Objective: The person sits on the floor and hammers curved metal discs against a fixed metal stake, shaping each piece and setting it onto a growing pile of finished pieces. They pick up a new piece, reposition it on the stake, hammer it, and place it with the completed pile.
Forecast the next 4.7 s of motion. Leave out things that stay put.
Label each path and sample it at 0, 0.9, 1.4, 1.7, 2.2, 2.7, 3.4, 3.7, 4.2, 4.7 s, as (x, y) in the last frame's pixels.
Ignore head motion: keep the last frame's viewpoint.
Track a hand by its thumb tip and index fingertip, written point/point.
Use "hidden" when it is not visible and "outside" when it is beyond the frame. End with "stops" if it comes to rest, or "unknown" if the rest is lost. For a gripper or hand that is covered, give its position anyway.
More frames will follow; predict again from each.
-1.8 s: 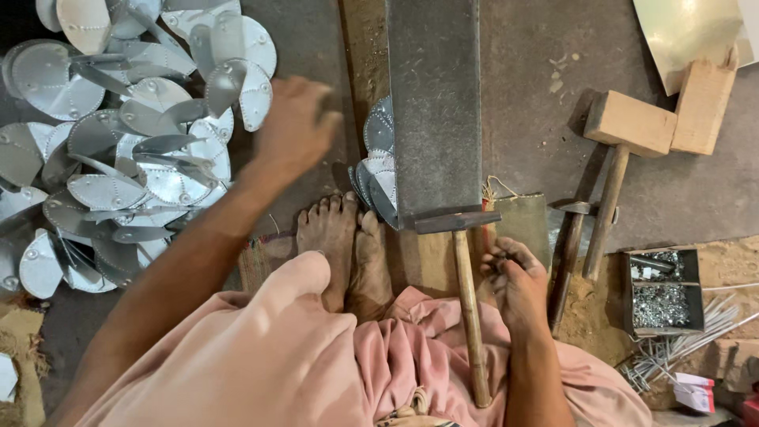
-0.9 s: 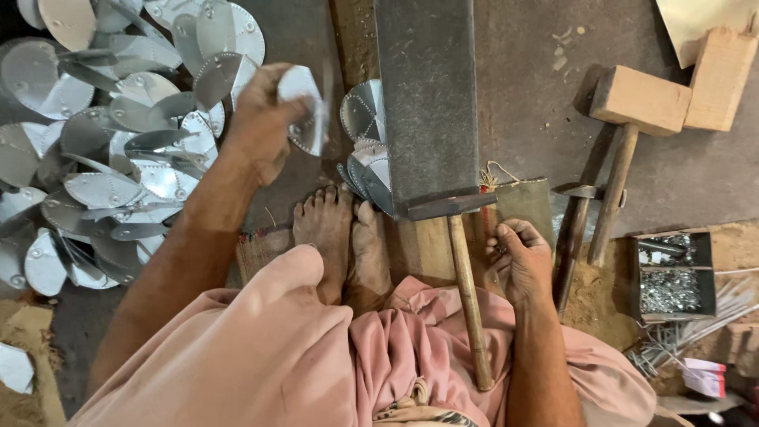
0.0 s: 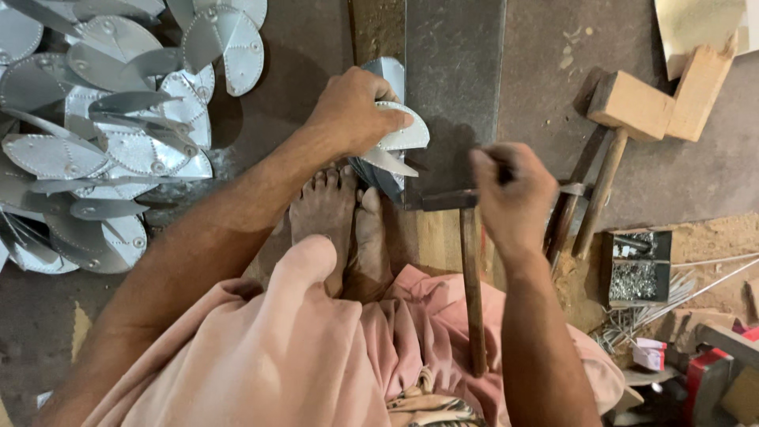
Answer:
steel hammer with wooden handle: (471, 261) (489, 219) (467, 202) (492, 215) (475, 231) (465, 259) (465, 259) (465, 259) (488, 223) (495, 202)
folded silver metal disc: (395, 136) (401, 142) (405, 140) (405, 142) (413, 129) (431, 112) (451, 64) (448, 98) (453, 110) (453, 109)
left hand: (405, 121)/(391, 108) (412, 128)/(392, 114) (411, 126)/(395, 109) (412, 124)/(395, 112) (415, 107)/(407, 91) (403, 115)/(399, 101) (418, 85)/(411, 81) (417, 106)/(412, 96) (422, 115)/(411, 109) (420, 116)/(413, 110)
right hand: (477, 154)/(483, 152) (484, 245)/(492, 236) (473, 229)/(484, 223) (485, 240)/(474, 249) (465, 250)/(463, 251) (517, 253)/(517, 243) (444, 134)/(455, 129) (470, 248)/(490, 234) (489, 263)/(490, 262) (493, 233)/(505, 234)

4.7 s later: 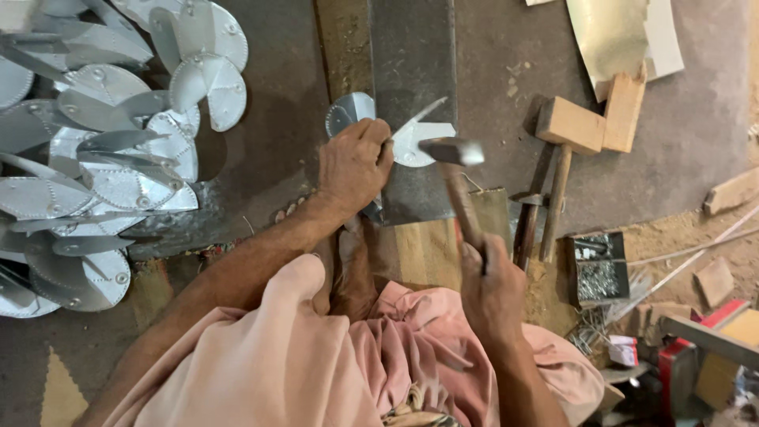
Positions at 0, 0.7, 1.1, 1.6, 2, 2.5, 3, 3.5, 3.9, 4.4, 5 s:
steel hammer with wooden handle: (465, 213) (654, 305) (442, 257) (445, 271) (445, 271) (445, 271) (448, 261) (481, 219) (462, 207) (451, 198) (464, 202)
folded silver metal disc: (420, 135) (419, 137) (353, 123) (402, 139) (364, 123) (383, 124) (395, 143) (400, 149) stops
left hand: (391, 143)/(384, 138) (390, 145)/(384, 140) (328, 99)/(341, 88) (403, 124)/(400, 107) (363, 113)/(355, 97) (382, 121)/(370, 103) (393, 137)/(386, 115) (395, 137)/(394, 128) stops
right hand: (466, 244)/(477, 244) (545, 267)/(548, 253) (457, 286)/(447, 282) (499, 257)/(498, 244) (440, 177)/(437, 168) (436, 153)/(439, 149) (436, 295)/(453, 293) (475, 243)/(476, 236) (458, 234)/(466, 224) (455, 233)/(464, 225) (464, 232)/(474, 219)

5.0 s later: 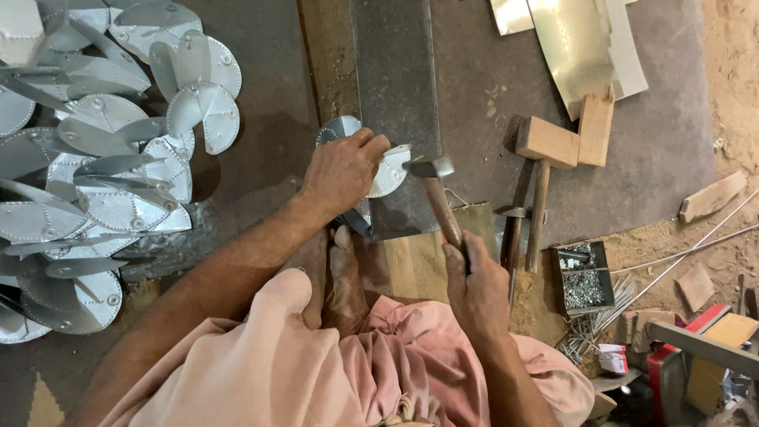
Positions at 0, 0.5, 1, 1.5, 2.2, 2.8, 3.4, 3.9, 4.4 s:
steel hammer with wooden handle: (445, 217) (420, 226) (422, 210) (442, 217) (439, 219) (441, 242) (418, 267) stops
folded silver metal disc: (388, 170) (366, 176) (375, 170) (385, 163) (382, 166) (345, 136) (143, 128) (150, 143) (150, 143)
folded silver metal disc: (338, 129) (338, 129) (338, 129) (338, 129) (338, 129) (338, 129) (338, 129) (334, 135) (315, 138)
left hand: (379, 158)/(380, 151) (349, 181)/(363, 161) unknown
right hand: (448, 247)/(456, 234) (411, 262)/(422, 249) (412, 252)/(419, 240) (440, 242)/(448, 226) (441, 247)/(437, 250) (435, 261)/(433, 276) (436, 236)/(430, 223) (429, 234)/(425, 233) (437, 229)/(435, 226)

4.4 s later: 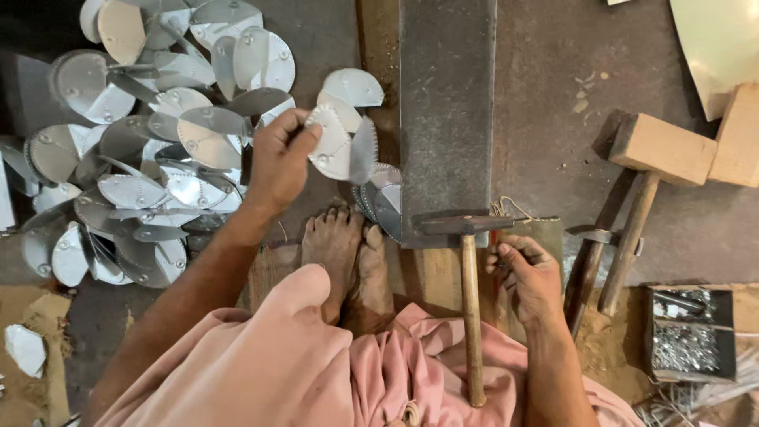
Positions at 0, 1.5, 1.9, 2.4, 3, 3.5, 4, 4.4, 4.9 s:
steel hammer with wooden handle: (471, 288) (504, 266) (492, 230) (481, 243) (518, 252) (660, 274) (478, 288) stops
folded silver metal disc: (340, 142) (406, 181) (406, 183) (403, 183) (384, 138) (252, 123) (419, 114) (439, 139) (400, 100)
left hand: (321, 126)/(322, 129) (424, 167)/(411, 160) (424, 168)/(410, 159) (425, 167)/(410, 162) (396, 134)/(400, 142) (323, 104)/(343, 122) (412, 86)/(402, 96) (431, 157)/(416, 130) (403, 126)/(404, 123)
right hand: (504, 245)/(503, 242) (502, 306)/(501, 302) (496, 278)/(507, 277) (491, 281)/(487, 287) (506, 283)/(505, 283) (603, 235)/(578, 253) (507, 316)/(495, 316) (531, 317)/(537, 303) (490, 204)/(491, 206)

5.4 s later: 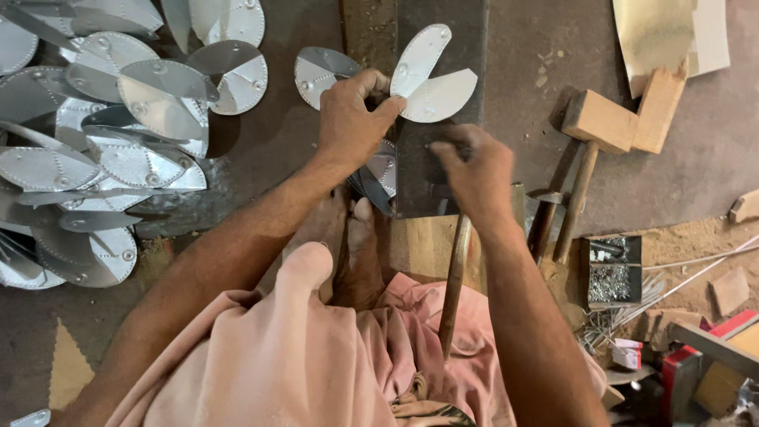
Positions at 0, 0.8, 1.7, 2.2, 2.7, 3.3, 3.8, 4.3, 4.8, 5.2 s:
steel hammer with wooden handle: (458, 255) (483, 234) (584, 273) (457, 270) (457, 270) (457, 270) (455, 265) (483, 217) (482, 220) (496, 211)
folded silver metal disc: (428, 78) (439, 123) (441, 126) (380, 102) (417, 128) (398, 110) (412, 135) (421, 145) stops
left hand: (400, 102)/(391, 96) (410, 128)/(401, 119) (407, 131)/(400, 128) (375, 103)/(379, 56) (403, 115)/(410, 92) (398, 103)/(381, 82) (411, 124)/(400, 106) (417, 130)/(415, 121) (416, 132)/(416, 124) (409, 132)/(409, 128)
right hand: (448, 147)/(451, 138) (483, 268)/(475, 270) (501, 246)/(501, 242) (479, 276)/(471, 265) (490, 241)/(488, 242) (434, 147)/(442, 140) (442, 281)/(465, 277) (484, 256)/(481, 254) (477, 250)/(471, 252) (478, 239)/(479, 229)

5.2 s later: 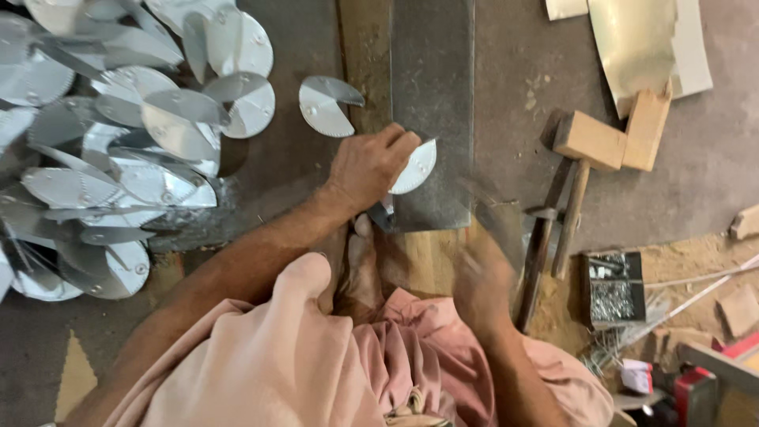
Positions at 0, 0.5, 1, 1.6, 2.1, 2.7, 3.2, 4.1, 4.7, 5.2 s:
steel hammer with wooden handle: (489, 225) (455, 262) (455, 262) (455, 262) (455, 262) (458, 256) (475, 227) (453, 216) (454, 276) (454, 276)
folded silver metal disc: (413, 166) (168, 49) (163, 64) stops
folded silver metal disc: (327, 106) (327, 106) (346, 102) (365, 158) (376, 159) (387, 169) (390, 170) (393, 167) (428, 153) (390, 89)
left hand: (405, 153)/(405, 150) (182, 79)/(151, 28) (324, 84)/(324, 73) (364, 144)/(364, 136) (378, 148)/(376, 142) (388, 159)/(381, 152) (392, 157)/(383, 150) (393, 155)/(387, 146) (403, 152)/(401, 139) (378, 122)/(378, 122)
right hand: (472, 253)/(473, 243) (477, 251)/(464, 250) (470, 234)/(470, 233) (508, 214)/(507, 211) (415, 176)/(416, 168) (445, 285)/(466, 287) (481, 267)/(484, 258) (454, 247)/(467, 246) (499, 284)/(499, 274) (441, 175)/(442, 174)

